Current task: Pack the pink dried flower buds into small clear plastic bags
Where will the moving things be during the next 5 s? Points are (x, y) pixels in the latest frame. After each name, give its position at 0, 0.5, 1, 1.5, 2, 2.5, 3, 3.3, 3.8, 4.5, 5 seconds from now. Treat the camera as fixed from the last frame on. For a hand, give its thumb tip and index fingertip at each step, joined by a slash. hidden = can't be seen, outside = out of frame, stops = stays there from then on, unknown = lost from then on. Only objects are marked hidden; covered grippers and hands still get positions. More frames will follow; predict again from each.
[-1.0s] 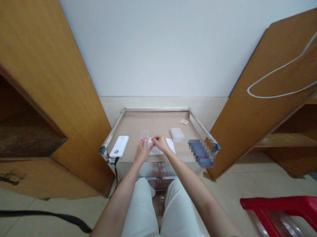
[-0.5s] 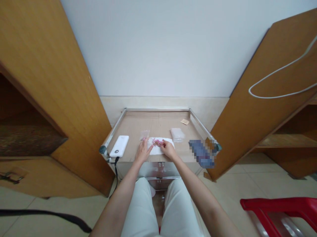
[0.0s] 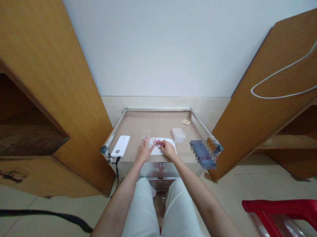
right hand: (161, 146)/(160, 145) (162, 142)/(161, 143) (161, 138)/(160, 141) (163, 145)/(162, 145) (155, 139)/(155, 139) (156, 139)/(155, 143) (165, 143)/(163, 143) (165, 143)/(163, 143) (165, 142)/(163, 142) (157, 139)/(157, 142) (161, 147)/(159, 148)

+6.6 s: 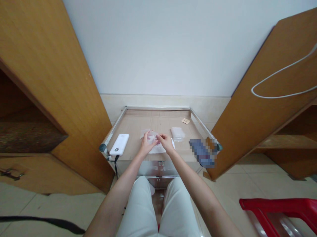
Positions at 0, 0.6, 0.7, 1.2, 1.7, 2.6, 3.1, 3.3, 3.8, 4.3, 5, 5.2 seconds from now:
left hand: (156, 140)/(150, 131) (153, 134)/(153, 135) (153, 134)/(153, 135) (153, 135)/(154, 136) (156, 137)/(155, 137) (155, 137)/(155, 138) (157, 138)/(156, 138) (158, 138)/(157, 139) (157, 139)/(156, 140) (156, 139)/(154, 140) (155, 142)/(152, 137) (159, 146)/(152, 139)

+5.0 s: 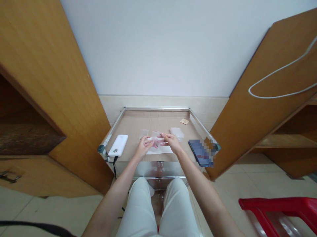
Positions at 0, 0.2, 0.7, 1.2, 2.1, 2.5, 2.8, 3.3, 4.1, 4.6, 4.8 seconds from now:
small clear plastic bag: (156, 138) (155, 139) (151, 139) (144, 131) (145, 133) stops
small clear plastic bag: hidden hidden hidden hidden hidden (175, 132) (175, 132) (175, 132) (177, 122) (171, 126) (174, 127)
left hand: (154, 142)/(151, 138) (158, 146)/(151, 140) (152, 141)/(146, 135) (148, 134)/(144, 130) (146, 142)/(146, 139) (146, 145)/(146, 142) (146, 145)/(146, 143) (146, 145)/(146, 143) (145, 144)/(145, 142) (146, 143)/(145, 141) (148, 142)/(148, 140)
right hand: (162, 134)/(158, 135) (161, 134)/(157, 135) (161, 136)/(158, 133) (163, 142)/(160, 144) (170, 137)/(169, 137) (175, 135)/(176, 130) (175, 134)/(176, 131) (177, 133)/(175, 134) (186, 125)/(186, 126) (181, 128)/(181, 130) (183, 128)/(183, 130)

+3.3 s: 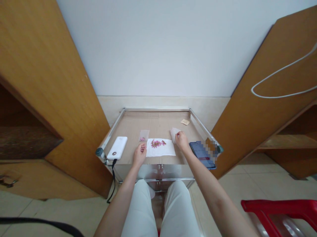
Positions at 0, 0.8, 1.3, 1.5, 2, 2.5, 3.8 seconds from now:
small clear plastic bag: (175, 133) (178, 124) (171, 128) (174, 128) (175, 132) (174, 132) (160, 137)
left hand: (146, 147)/(146, 145) (145, 147)/(145, 144) (145, 145)/(144, 143) (148, 144)/(148, 142) (145, 145)/(144, 143) (145, 146)/(145, 144) (151, 139)/(149, 135)
right hand: (178, 135)/(176, 135) (187, 126)/(186, 127) (181, 130)/(181, 131) (184, 130)/(184, 131) (176, 136)/(175, 136) (172, 132)/(176, 131) (165, 138)/(163, 138)

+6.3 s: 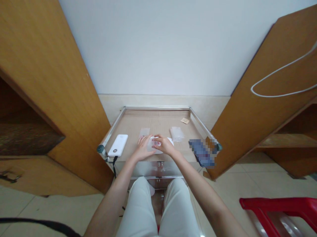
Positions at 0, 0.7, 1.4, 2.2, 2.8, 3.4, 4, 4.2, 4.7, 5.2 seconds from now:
small clear plastic bag: (153, 143) (153, 142) (146, 141) (146, 141) (148, 141) stops
left hand: (155, 150)/(154, 137) (154, 146)/(152, 137) (148, 141)/(144, 136) (148, 142)/(144, 137) (150, 143)/(146, 136) stops
right hand: (153, 147)/(151, 141) (158, 139)/(156, 141) (165, 142)/(166, 143) (165, 143)/(164, 144) (152, 135)/(151, 137) (158, 144)/(157, 146) (155, 135)/(155, 136) (153, 134)/(152, 138) (167, 142)/(165, 143) (165, 142)/(165, 143)

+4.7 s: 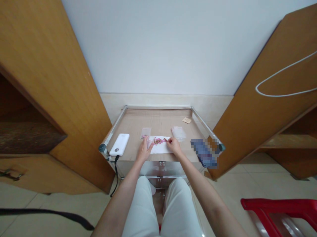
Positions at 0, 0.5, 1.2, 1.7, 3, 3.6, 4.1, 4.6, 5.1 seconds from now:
right hand: (168, 142)/(167, 143) (166, 141)/(167, 143) (167, 141)/(166, 142) (154, 135)/(154, 138) (166, 139)/(166, 140) (160, 134)/(159, 137) (166, 141)/(166, 142) (166, 140)/(166, 141) (155, 135)/(155, 137)

